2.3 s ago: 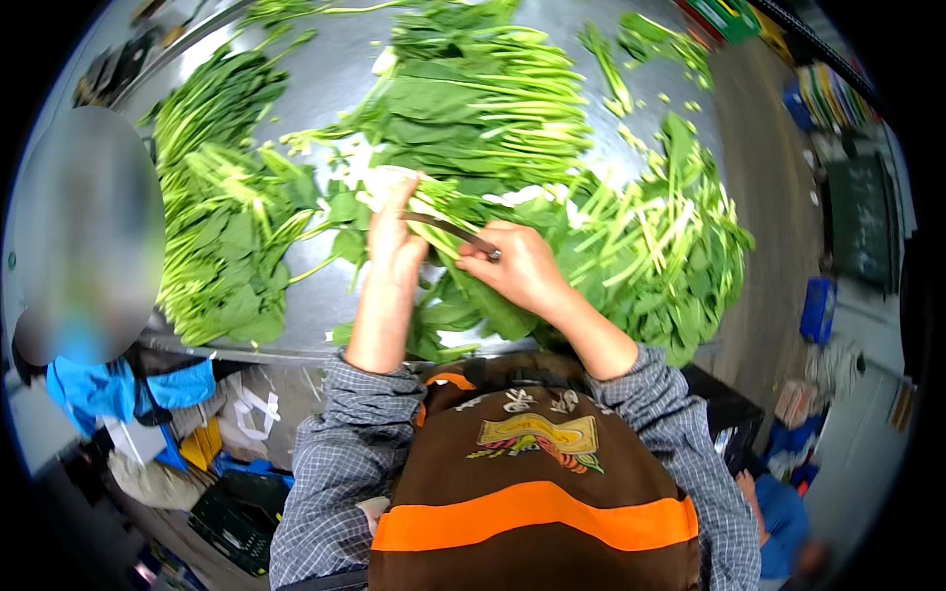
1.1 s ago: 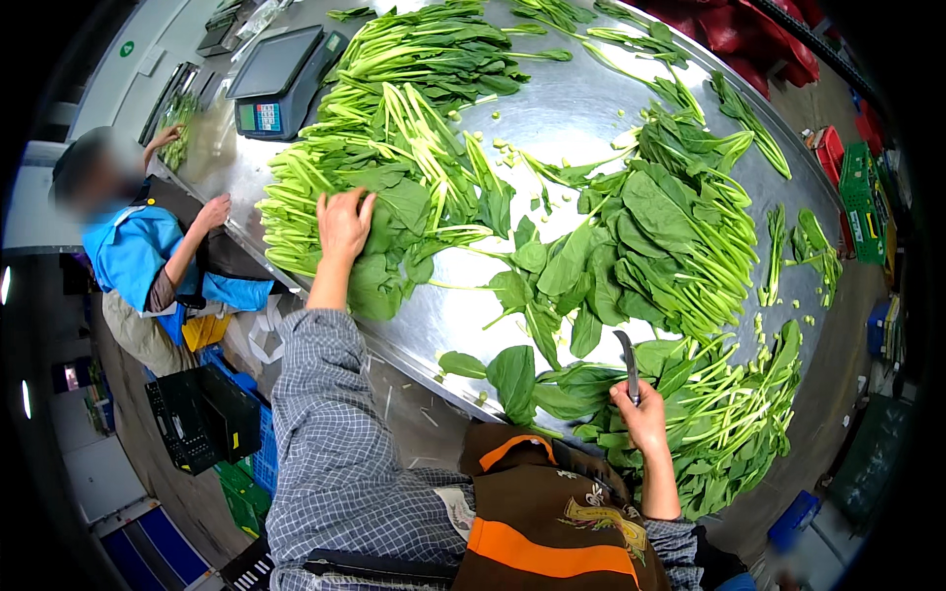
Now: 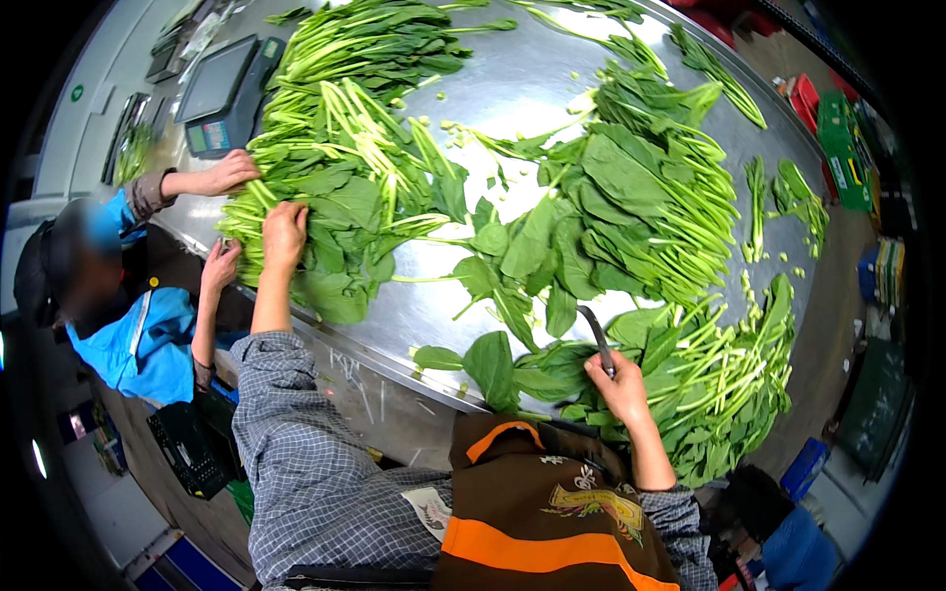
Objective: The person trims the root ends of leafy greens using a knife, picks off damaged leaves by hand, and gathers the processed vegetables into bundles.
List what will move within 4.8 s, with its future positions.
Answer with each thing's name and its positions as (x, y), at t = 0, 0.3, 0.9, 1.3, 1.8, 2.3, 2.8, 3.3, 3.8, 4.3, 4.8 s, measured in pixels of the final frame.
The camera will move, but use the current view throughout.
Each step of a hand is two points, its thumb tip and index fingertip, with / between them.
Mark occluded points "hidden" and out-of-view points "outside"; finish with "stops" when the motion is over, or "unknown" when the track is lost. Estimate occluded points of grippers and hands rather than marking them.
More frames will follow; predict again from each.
curved knife: (600, 343) (604, 344) (653, 366) (691, 374) (704, 368) (709, 377) (701, 378) (749, 383) (732, 399) (766, 418) (794, 436)
bunch of leafy greens: hidden hidden hidden (643, 248) (635, 321) (671, 373) (664, 260) (715, 337) (726, 399) (676, 330) (695, 338)
left hand: (304, 210)/(302, 205) (311, 207)/(307, 205) (552, 358)/(563, 332) (681, 287)/(684, 279) (653, 318)/(654, 303) (686, 370)/(691, 359) (693, 269)/(704, 256) (727, 348)/(731, 330) (743, 402)/(744, 385) (693, 339)/(688, 314) (718, 346)/(720, 315)
right hand: (590, 367)/(596, 368) (592, 366)/(597, 365) (636, 385)/(638, 388) (677, 386)/(670, 393) (699, 388)/(691, 383) (705, 398)/(699, 397) (694, 396)/(692, 393) (742, 402)/(737, 395) (732, 403)/(734, 396) (763, 416)/(750, 416) (778, 432)/(771, 428)

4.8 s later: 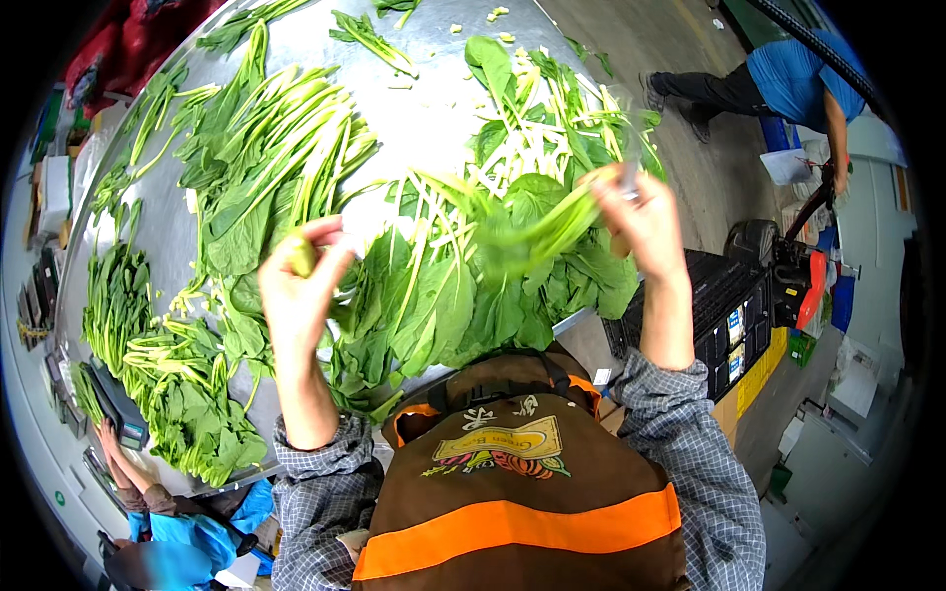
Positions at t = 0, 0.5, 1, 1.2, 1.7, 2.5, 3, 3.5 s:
curved knife: (631, 160) (536, 190) (500, 179) (484, 185) (480, 210) (498, 181) (487, 203) (538, 116)
bunch of leafy greens: (313, 281) (413, 226) (419, 253) (428, 252) (425, 284) (333, 208) (410, 279) (337, 267)
left hand: (352, 245)/(332, 218) (430, 171)/(408, 180) (448, 207)/(440, 192) (459, 227)/(452, 207) (460, 283)/(441, 240) (363, 172)/(345, 161) (434, 247)/(426, 210) (369, 227)/(347, 211)
right hand: (593, 187)/(585, 188) (513, 208)/(509, 208) (519, 204)/(513, 197) (506, 202)/(502, 192) (474, 268)/(482, 257) (509, 213)/(504, 209) (498, 212)/(492, 203) (510, 159)/(535, 170)

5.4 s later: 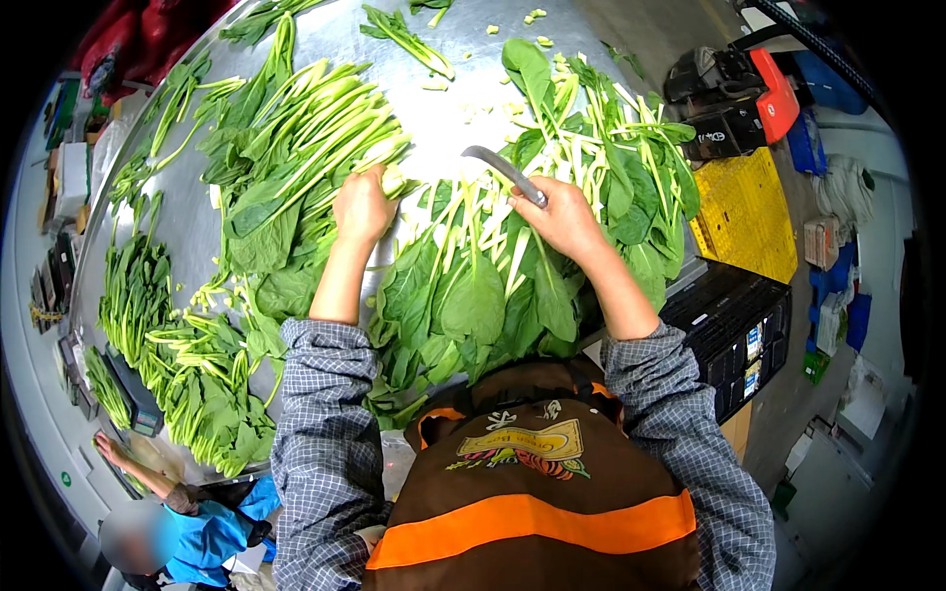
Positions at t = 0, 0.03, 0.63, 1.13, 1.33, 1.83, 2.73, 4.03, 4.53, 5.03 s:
curved knife: (508, 173) (511, 172) (513, 172) (512, 138) (488, 173) (381, 281) (358, 362) (416, 319) (491, 265) (453, 250)
bunch of leafy greens: (377, 214) (380, 210) (416, 293) (378, 331) (329, 357) (273, 398) (241, 397) hidden hidden hidden
bunch of leafy greens: hidden hidden hidden hidden hidden hidden hidden hidden (326, 205) (430, 312)
left hand: (397, 196)/(380, 167) (398, 196)/(382, 166) (436, 232)/(424, 191) (306, 256)/(324, 234) (246, 314)/(255, 293) (210, 400)/(208, 383) (200, 417)/(205, 408) (328, 201)/(321, 202) (382, 190)/(363, 165) (464, 295)/(435, 271)
right hand: (515, 201)/(524, 198) (515, 202)/(524, 200) (519, 201)/(514, 195) (498, 185)/(521, 155) (488, 215)/(497, 197) (372, 330)/(385, 322) (382, 396)/(382, 383) (425, 339)/(429, 329) (490, 294)/(492, 283) (488, 269)/(483, 256)

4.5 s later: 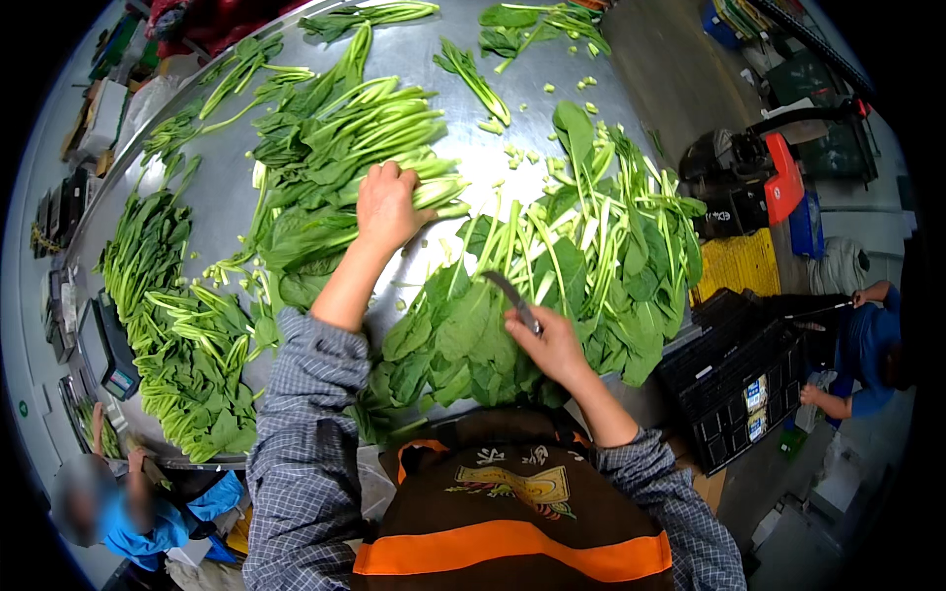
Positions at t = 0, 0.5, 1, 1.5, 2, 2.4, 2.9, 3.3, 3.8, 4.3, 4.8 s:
curved knife: (514, 300) (490, 277) (501, 291) (560, 264) (527, 258) (554, 270) (543, 258) (578, 234) (559, 250) (533, 222) (501, 275)
bunch of leafy greens: (370, 214) (458, 331) (449, 363) (384, 247) (413, 310) (438, 342) (424, 332) (371, 272) (376, 215) (444, 333) (455, 341)
left hand: (425, 213)/(413, 185) (493, 320)/(469, 294) (484, 360)/(472, 341) (433, 227)/(420, 203) (451, 282)/(441, 265) (476, 335)/(467, 315) (444, 310)/(446, 289) (390, 214)/(381, 205) (408, 184)/(397, 156) (463, 317)/(465, 275) (483, 310)/(481, 288)
right hand: (510, 325)/(512, 317) (517, 300)/(516, 288) (485, 336)/(488, 322) (542, 298)/(559, 276) (537, 274)/(535, 265) (555, 296)/(558, 284) (537, 290)/(549, 298) (568, 270)/(583, 254) (552, 278)/(556, 271) (510, 279)/(515, 280) (526, 293)/(525, 286)

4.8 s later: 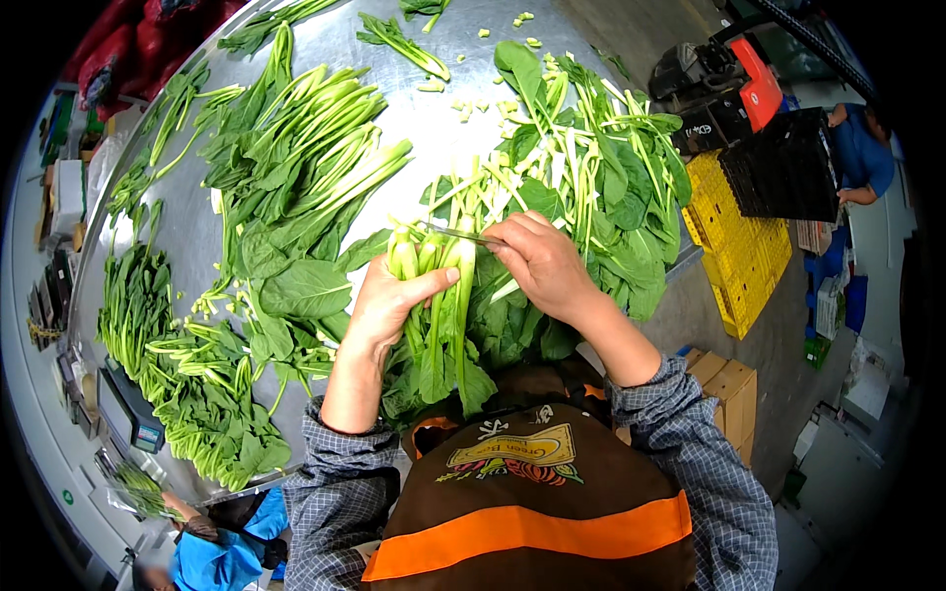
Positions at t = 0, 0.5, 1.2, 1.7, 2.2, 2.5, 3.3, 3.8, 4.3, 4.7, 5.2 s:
curved knife: (466, 235) (474, 220) (480, 253) (513, 194) (455, 182) (493, 235) (455, 254) (468, 200) (511, 144) (322, 209) (380, 241)
bunch of leafy greens: (433, 315) (419, 309) (418, 288) (352, 222) (397, 283) (427, 326) (439, 330) (433, 325) (308, 328) (332, 367) (256, 381)
left hand: (454, 276)/(449, 253) (443, 269)/(435, 248) (432, 284)/(434, 259) (375, 181)/(359, 160) (421, 245)/(421, 197) (443, 288)/(450, 244) (428, 302)/(451, 260) (447, 281)/(442, 247) (306, 275)/(304, 252) (313, 313)/(331, 270) (221, 404)/(227, 395)
right hand: (497, 247)/(494, 240) (472, 266)/(487, 264) (487, 293)/(487, 283) (518, 223)/(525, 223) (505, 197)/(496, 180) (505, 236)/(499, 230) (489, 250)/(480, 237) (464, 250)/(471, 234) (501, 168)/(472, 168) (312, 247)/(296, 237) (362, 249)/(363, 245)

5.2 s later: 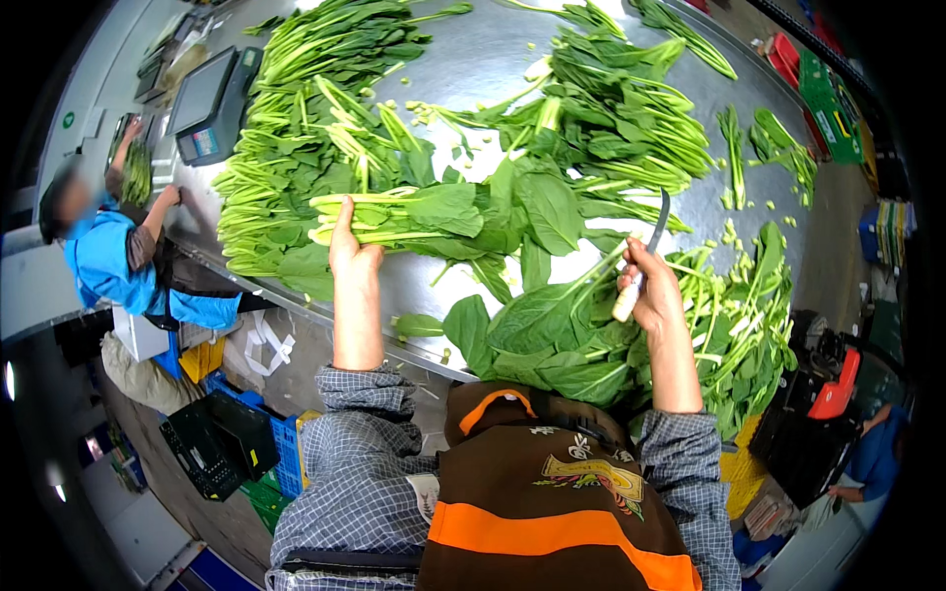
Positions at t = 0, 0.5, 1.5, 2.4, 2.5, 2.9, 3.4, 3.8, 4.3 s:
curved knife: (647, 254) (642, 258) (720, 324) (736, 326) (734, 331) (738, 333) (773, 315) (752, 322) (743, 315)
bunch of leafy greens: (399, 216) (334, 210) hidden hidden hidden hidden hidden hidden hidden
bunch of leafy greens: hidden hidden (623, 234) (776, 316) (766, 270) (713, 189) (731, 304) (699, 325) (676, 327)
small leafy stalk: (733, 155) (733, 155) (733, 155) (733, 155) (733, 155) (735, 152) (751, 305) (718, 325) hidden
left hand: (346, 196)/(353, 195) (280, 203)/(285, 200) (664, 228)/(668, 214) (781, 292)/(777, 274) (783, 215)/(777, 213) (729, 181)/(737, 181) (759, 292)/(753, 289) (734, 298)/(726, 293) (718, 289)/(710, 276)
right hand: (633, 244)/(629, 240) (631, 249)/(625, 248) (706, 328)/(698, 323) (731, 340)/(725, 335) (728, 343)/(722, 340) (734, 347)/(731, 341) (774, 332)/(773, 324) (743, 335)/(734, 328) (732, 313)/(723, 322)

